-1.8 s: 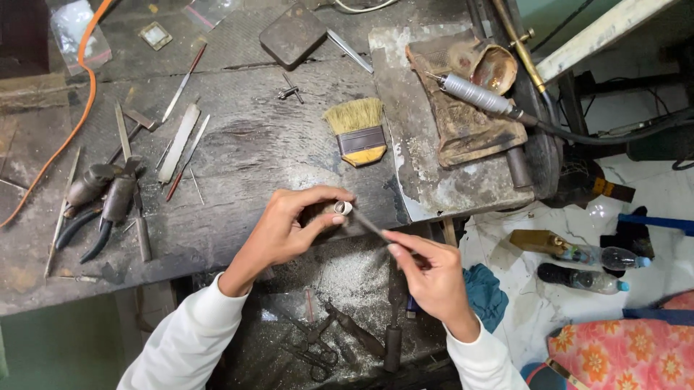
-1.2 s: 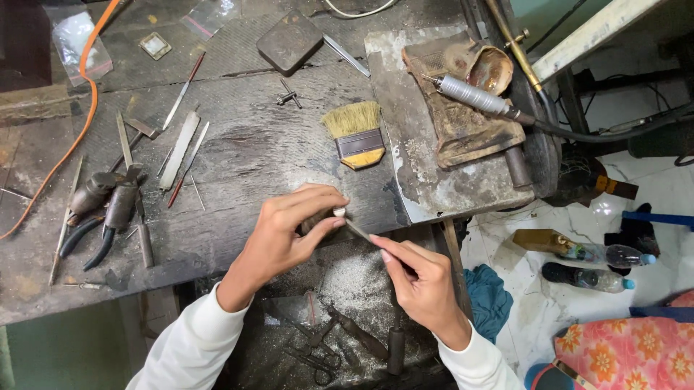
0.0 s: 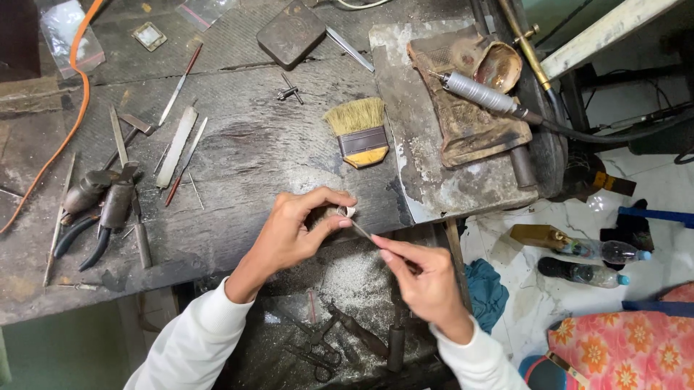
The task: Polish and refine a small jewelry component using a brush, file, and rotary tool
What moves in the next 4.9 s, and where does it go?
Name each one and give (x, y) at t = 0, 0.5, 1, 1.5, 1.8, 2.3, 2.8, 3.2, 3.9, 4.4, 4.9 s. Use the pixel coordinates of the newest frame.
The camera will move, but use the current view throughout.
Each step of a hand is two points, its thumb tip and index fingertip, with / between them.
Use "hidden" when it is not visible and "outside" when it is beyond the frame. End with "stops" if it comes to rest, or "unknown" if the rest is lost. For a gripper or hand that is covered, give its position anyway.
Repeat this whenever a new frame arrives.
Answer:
silver ring: (347, 211) (347, 211) (347, 212) (345, 210) (345, 214) (346, 214) (346, 216) (346, 216) (345, 218) (345, 219) (304, 239)
red-handled needle file: (372, 237) (373, 233) (375, 235) (372, 231) (373, 237) (372, 239) (371, 240) (372, 235) (373, 234) (370, 242) (350, 186)
left hand: (350, 220)/(351, 206) (351, 221)/(350, 206) (351, 223)/(350, 205) (350, 220)/(351, 203) (352, 225)/(349, 208) (352, 226)/(351, 209) (346, 227)/(351, 209) (345, 226)/(352, 208) (347, 227)/(353, 212) (349, 228)/(352, 213) (317, 247)/(308, 227)
right hand: (383, 256)/(376, 239) (384, 250)/(379, 231) (384, 253)/(381, 235) (383, 245)/(377, 228) (383, 253)/(379, 235) (379, 256)/(379, 238) (387, 260)/(379, 244) (384, 249)/(374, 240) (385, 249)/(375, 239) (383, 262)/(378, 244) (376, 207)/(358, 194)

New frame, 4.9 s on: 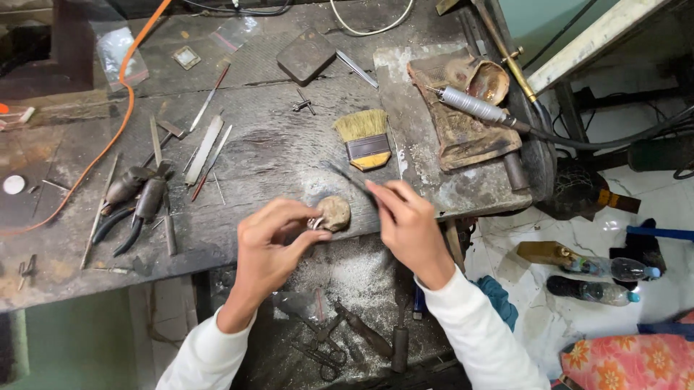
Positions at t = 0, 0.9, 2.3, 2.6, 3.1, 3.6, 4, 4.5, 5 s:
silver ring: (317, 223) (314, 268) (311, 275) (304, 275) (291, 275) (263, 131) (269, 186) (277, 280) (276, 281)
red-handled needle file: (358, 184) (313, 161) (313, 161) (313, 161) (313, 161) (283, 133) (265, 141) stops
yellow stub-handled brush: (364, 140) (373, 145) (347, 267) (331, 313) (395, 224) (369, 134) (349, 177) (371, 228) (380, 238)
left hand: (328, 231)/(320, 212) (320, 275)/(306, 239) (324, 282)/(314, 259) (275, 267)/(312, 265) (282, 268)/(305, 289) (276, 145)/(260, 133) (293, 206)/(271, 187) (278, 286)/(275, 286) (280, 288)/(276, 284)
right hand: (381, 202)/(365, 189) (369, 157)/(381, 142) (375, 280)/(370, 267) (340, 324)/(349, 301) (406, 239)/(413, 233) (383, 146)/(360, 129) (371, 183)/(339, 189) (405, 244)/(364, 234) (409, 255)/(387, 238)

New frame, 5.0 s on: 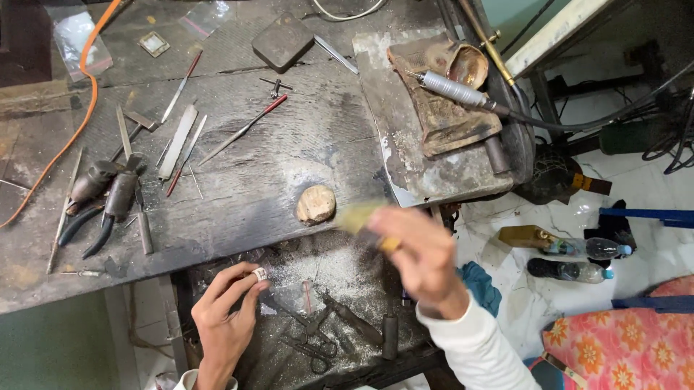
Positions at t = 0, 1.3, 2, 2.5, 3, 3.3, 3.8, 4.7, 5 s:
silver ring: (260, 274) (260, 278) (258, 277) (261, 280) (303, 272) (409, 247) (434, 225) (477, 210) (475, 213)
yellow stub-handled brush: (365, 224) (355, 188) (253, 219) (278, 258) (413, 251) (468, 244) (399, 205) (362, 214) (374, 99)
scorched brown soldering slab: (446, 108) (446, 108) (446, 108) (446, 108) (446, 108) (446, 108) (454, 95) (460, 91) (460, 90)
small brown crucible bowl: (468, 67) (468, 67) (468, 67) (468, 67) (468, 67) (468, 67) (473, 61) (476, 58) (479, 55)
left hand: (265, 281)/(261, 277) (265, 282)/(264, 269) (262, 283)/(262, 271) (263, 286)/(266, 271) (327, 269)/(324, 268) (433, 265)/(412, 226) (462, 251)/(442, 222) (504, 254)/(492, 226) (511, 256)/(477, 239)
right hand: (396, 240)/(372, 224) (377, 205)/(368, 182) (291, 227)/(257, 212) (319, 267)/(273, 254) (420, 263)/(428, 256) (472, 259)/(485, 253) (438, 219)/(451, 196) (374, 231)/(358, 209) (383, 122)/(371, 86)

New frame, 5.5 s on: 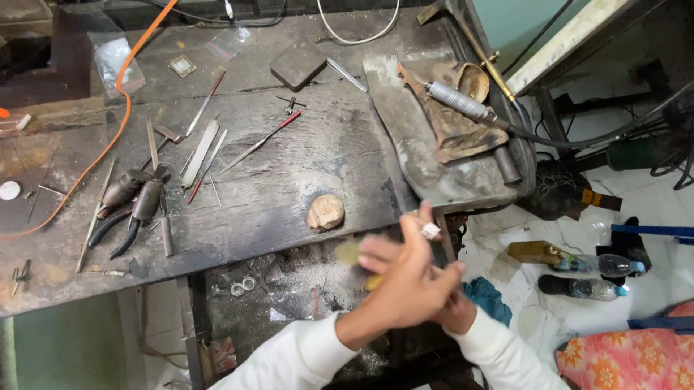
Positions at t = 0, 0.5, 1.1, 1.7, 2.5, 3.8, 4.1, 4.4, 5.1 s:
silver ring: (430, 231) (296, 240) (289, 288) (260, 281) (281, 268) (297, 216) stops
yellow stub-handled brush: (358, 263) (385, 191) (324, 251) (317, 253) (305, 256) (337, 147) (336, 146) (336, 146) (326, 147)
silver rotary tool handpiece: (458, 101) (458, 101) (458, 101) (458, 101) (458, 101) (458, 101) (450, 103) (421, 164) (361, 245)
left hand: (461, 261)/(438, 229) (310, 252)/(308, 250) (296, 293)/(287, 299) (261, 289)/(257, 295) (296, 274)/(282, 262) (293, 220)/(299, 202) (297, 264)/(289, 247) (340, 279)/(335, 245) (338, 258)/(327, 270)
right hand: (405, 226)/(393, 213) (405, 205)/(394, 182) (345, 271)/(319, 254) (299, 203)/(243, 169) (331, 265)/(330, 241) (363, 159)/(382, 116) (452, 113)/(469, 101) (423, 172)/(430, 161) (322, 177)/(317, 113)

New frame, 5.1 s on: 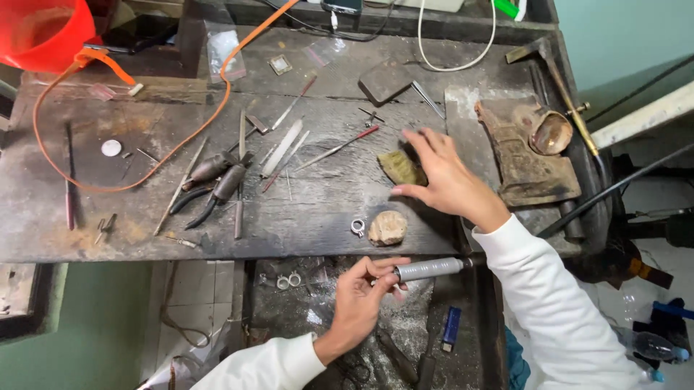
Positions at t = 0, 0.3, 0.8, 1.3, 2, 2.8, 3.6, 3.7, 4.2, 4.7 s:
yellow stub-handled brush: (402, 166) (400, 154) (318, 108) (330, 103) stops
silver rotary tool handpiece: (428, 269) (422, 262) (419, 264) (416, 259) (418, 256) (419, 247) (417, 251) (417, 247) (417, 243) (412, 252)
small metal chuck key: (371, 117) (371, 117) (368, 118) (365, 119) (455, 239) (408, 265) (387, 261) (386, 255) hidden hidden
left hand: (396, 276)/(385, 285) (386, 266)/(379, 274) (382, 266)/(379, 274) (390, 273)/(381, 267) (387, 266)/(383, 256) (384, 262)/(379, 250) (378, 262)/(367, 272) (376, 259)/(369, 270) (368, 250)/(358, 260) (368, 257)/(358, 267)
right hand: (393, 193)/(402, 131) (396, 180)/(398, 129) (328, 138)/(309, 79) (370, 125)/(370, 107) (468, 237)/(462, 234) (416, 271)/(418, 262) (391, 272)/(389, 262) (389, 264)/(389, 263) (388, 262)/(378, 242) (406, 258)/(377, 250)

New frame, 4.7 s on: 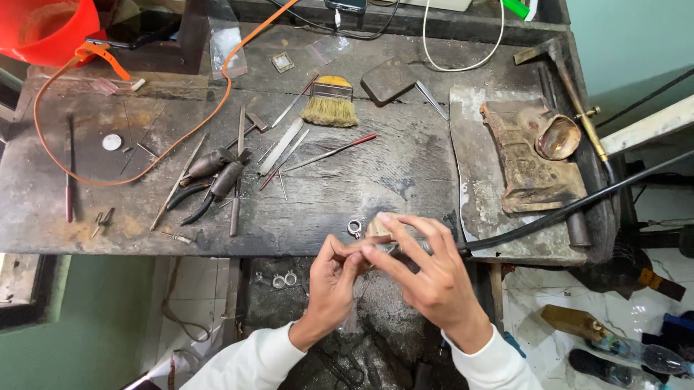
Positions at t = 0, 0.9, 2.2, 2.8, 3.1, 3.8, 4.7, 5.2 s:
silver rotary tool handpiece: (403, 249) (440, 209) (435, 235) (421, 226) (423, 226) (425, 234) (430, 235) (440, 236)
small metal chuck key: hidden hidden hidden (411, 220) (427, 222) (423, 232) (434, 231) (427, 226)
dark sandpaper roll bit: (226, 180) (228, 171) (278, 215) stops
left hand: (359, 253)/(348, 264) (239, 175)/(238, 164) (389, 238)/(390, 236) (381, 218)/(383, 213) (382, 220)/(383, 216) (391, 229)/(388, 230) stops
right hand: (396, 255)/(367, 246) (431, 214)/(422, 199) (431, 237)/(424, 219) (435, 220)/(412, 216) (447, 229)/(430, 225) (435, 242)/(426, 224) (422, 255)/(428, 229) (422, 247)/(424, 230)

